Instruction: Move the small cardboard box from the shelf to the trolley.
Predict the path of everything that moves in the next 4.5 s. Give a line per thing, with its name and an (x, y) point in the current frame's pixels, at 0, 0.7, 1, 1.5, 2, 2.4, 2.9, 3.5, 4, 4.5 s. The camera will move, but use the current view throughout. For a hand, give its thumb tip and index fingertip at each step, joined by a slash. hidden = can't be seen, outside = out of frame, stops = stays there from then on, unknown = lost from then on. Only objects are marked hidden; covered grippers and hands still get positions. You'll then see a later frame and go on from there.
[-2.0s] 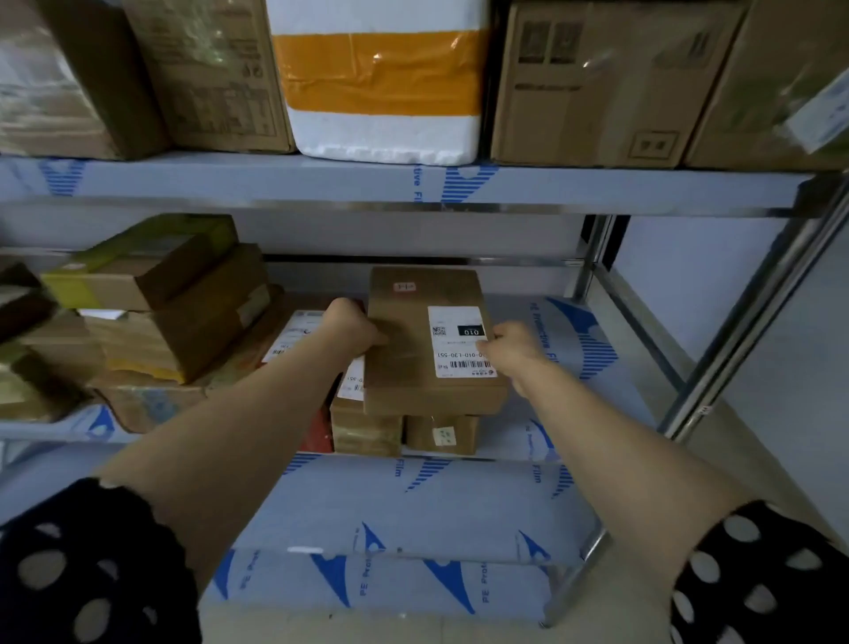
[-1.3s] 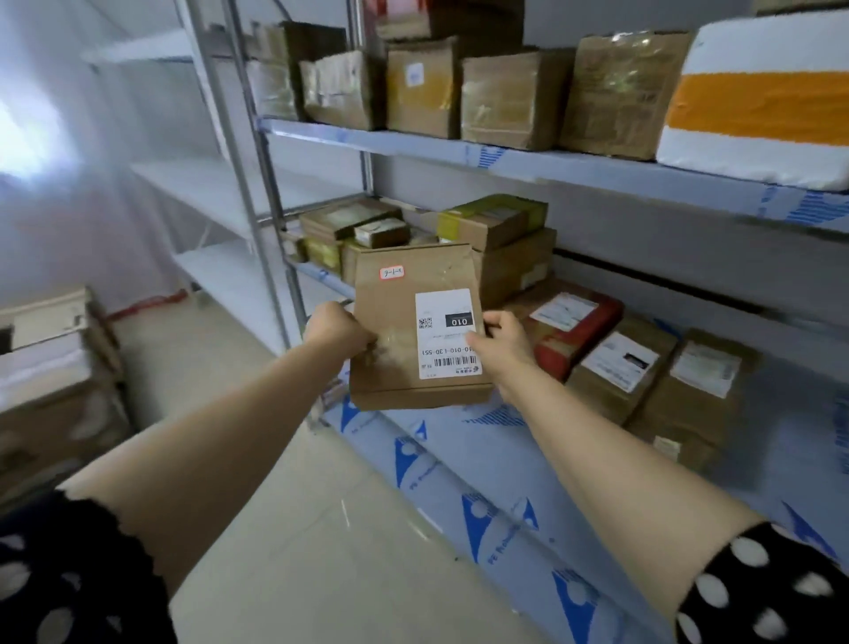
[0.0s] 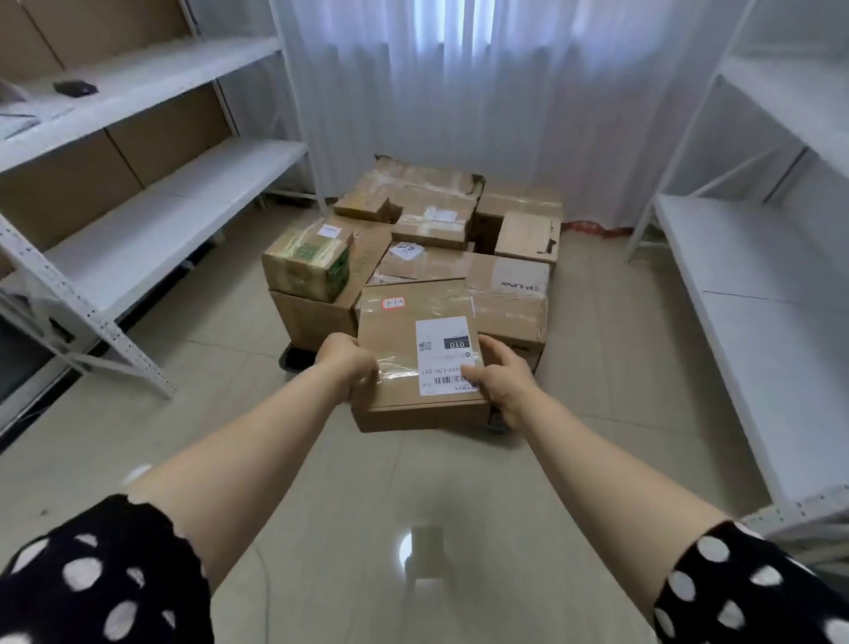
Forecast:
flat wide cardboard box with white label and red sticker: (418, 353) (362, 245) (365, 211) (356, 197) (324, 218) (324, 230) (326, 232) (322, 219) (301, 213) (303, 214)
small flat cardboard box with white label and red sticker: (332, 232) (332, 232) (332, 232) (332, 232) (332, 232) (332, 232) (332, 232) (332, 232) (326, 258) (319, 259)
left hand: (373, 369)/(369, 357) (335, 253)/(330, 247) (338, 220)/(341, 220) (315, 203)/(318, 203) (308, 221)/(303, 225) (301, 233)/(300, 234) (303, 234)/(302, 237) (306, 221)/(298, 225) (290, 221)/(288, 224) (291, 214)/(292, 224)
right hand: (462, 376)/(470, 340) (380, 251)/(394, 242) (382, 217)/(396, 211) (365, 203)/(381, 207) (334, 231)/(344, 236) (335, 248)/(337, 249) (331, 246)/(338, 249) (332, 236)/(337, 234) (334, 247)/(335, 248) (332, 249)/(331, 245)

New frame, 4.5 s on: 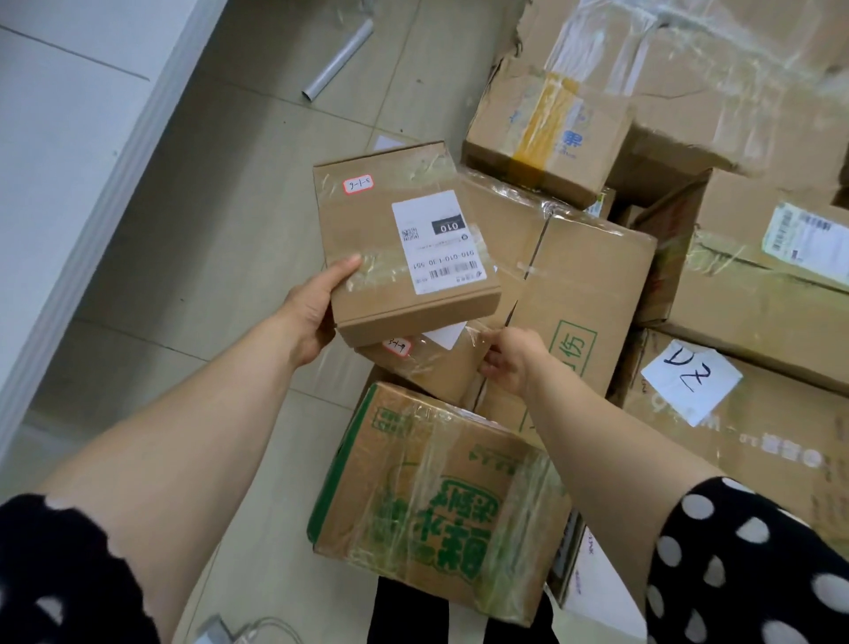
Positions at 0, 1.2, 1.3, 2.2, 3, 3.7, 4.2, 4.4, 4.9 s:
flat wide cardboard box with white label and red sticker: (405, 242) (480, 321) (470, 323) (437, 359) (441, 360) (394, 348) (396, 351) (396, 354) (592, 412)
small flat cardboard box with white label and red sticker: (435, 345) (619, 275) (576, 285) (492, 291) (498, 281) (485, 343) (490, 344) (487, 344) (506, 344)
left hand: (368, 258)/(368, 272) (440, 336)/(425, 318) (428, 329)/(413, 321) (461, 290)/(449, 292) (456, 277)/(441, 282) (455, 310)/(433, 297) (450, 313)/(437, 307) (446, 312)/(431, 309) (576, 368)/(572, 262)
right hand: (481, 346)/(481, 337) (669, 323)/(673, 308) (625, 329)/(628, 315) (509, 340)/(520, 341) (557, 253)/(552, 287) (532, 368)/(526, 369) (535, 366)/(532, 371) (529, 363)/(528, 370) (681, 448)/(713, 409)

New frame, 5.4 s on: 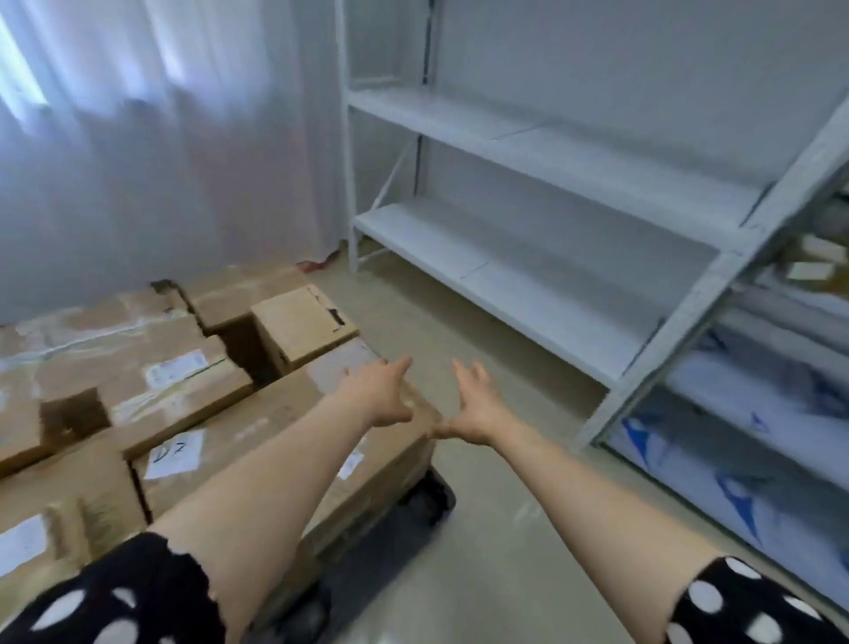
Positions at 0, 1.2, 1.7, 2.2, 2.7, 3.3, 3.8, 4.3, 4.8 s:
left hand: (410, 413)/(408, 354) outside outside outside outside outside outside outside outside
right hand: (421, 430)/(455, 353) outside outside outside outside outside outside outside outside

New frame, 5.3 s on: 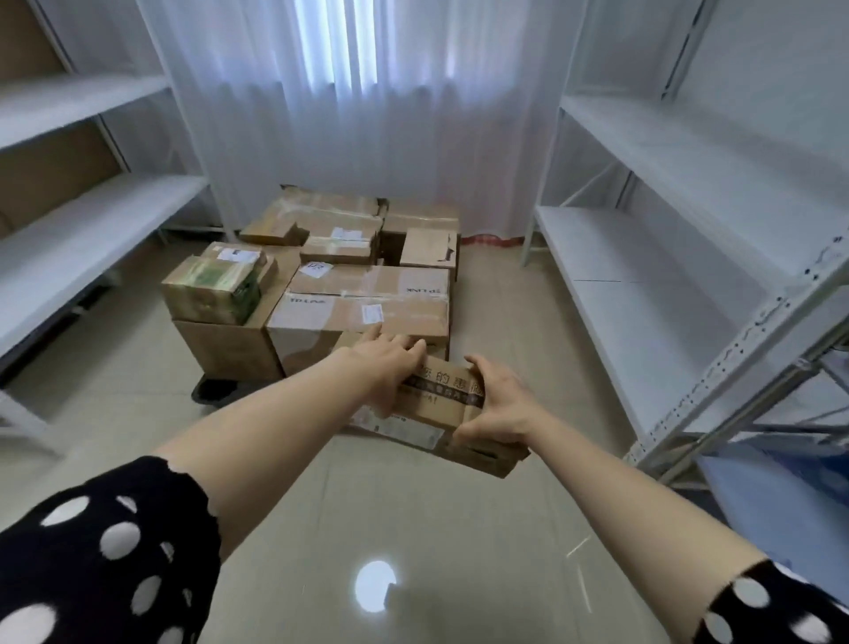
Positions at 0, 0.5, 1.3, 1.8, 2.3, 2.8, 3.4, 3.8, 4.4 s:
long narrow cardboard box printed Z02: (431, 405) (393, 265) (431, 182) (404, 183) (390, 209) (388, 229) (392, 253) (393, 262) (392, 261)
left hand: (389, 410)/(425, 336) (386, 281)/(366, 257) (441, 201)/(407, 189) (413, 198)/(387, 192) (400, 220)/(376, 216) (398, 234)/(373, 231) (387, 253)/(380, 257) (385, 262)/(380, 267) (393, 257)/(379, 262)
right hand: (450, 435)/(461, 356) (418, 277)/(429, 244) (465, 187)/(461, 184) (425, 169)/(424, 158) (403, 200)/(383, 194) (395, 220)/(377, 219) (397, 242)/(383, 244) (395, 249)/(383, 254) (386, 245)/(383, 248)

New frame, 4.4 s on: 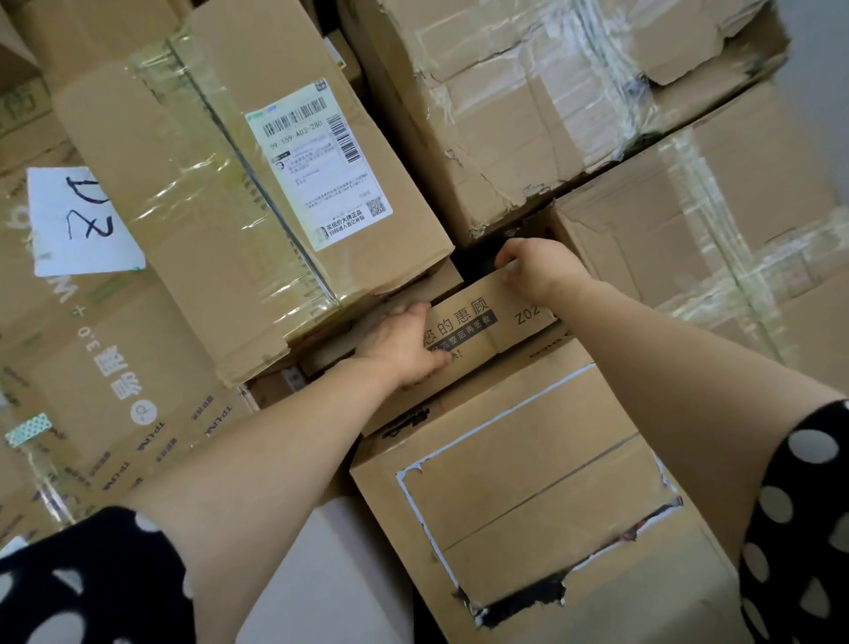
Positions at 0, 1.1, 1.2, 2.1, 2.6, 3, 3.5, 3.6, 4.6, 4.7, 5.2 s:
long narrow cardboard box printed Z02: (454, 335) (434, 351) (428, 350) (419, 352) (413, 351) (434, 341) (414, 352) (411, 350) (408, 385) stops
left hand: (448, 350)/(424, 297) (378, 373)/(398, 338) (384, 377)/(396, 356) (382, 420)/(368, 339) (388, 423)/(347, 330) (391, 422)/(358, 333) (354, 402)/(374, 353) (353, 397)/(370, 371) (362, 509)/(416, 399) outside/(501, 462) unknown
right hand: (510, 266)/(499, 256) (480, 329)/(453, 311) (473, 333)/(449, 321) (460, 339)/(455, 330) (447, 383)/(400, 304) (434, 345)/(398, 300) (424, 363)/(405, 337) (434, 368)/(413, 345) (562, 529)/(586, 432) outside/(757, 560) unknown

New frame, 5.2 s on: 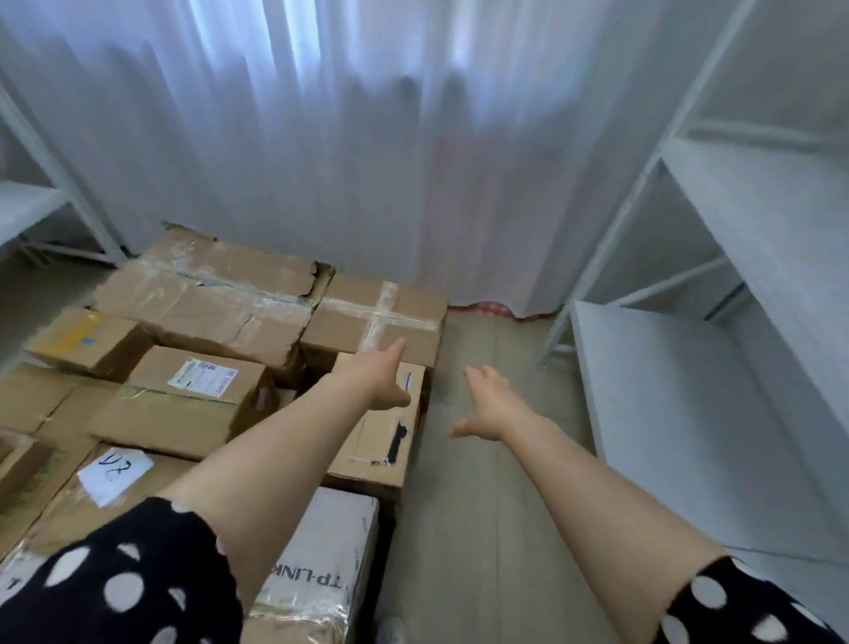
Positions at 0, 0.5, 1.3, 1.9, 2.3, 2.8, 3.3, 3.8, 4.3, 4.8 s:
left hand: (407, 396)/(404, 334) outside unknown
right hand: (445, 432)/(466, 372) outside unknown

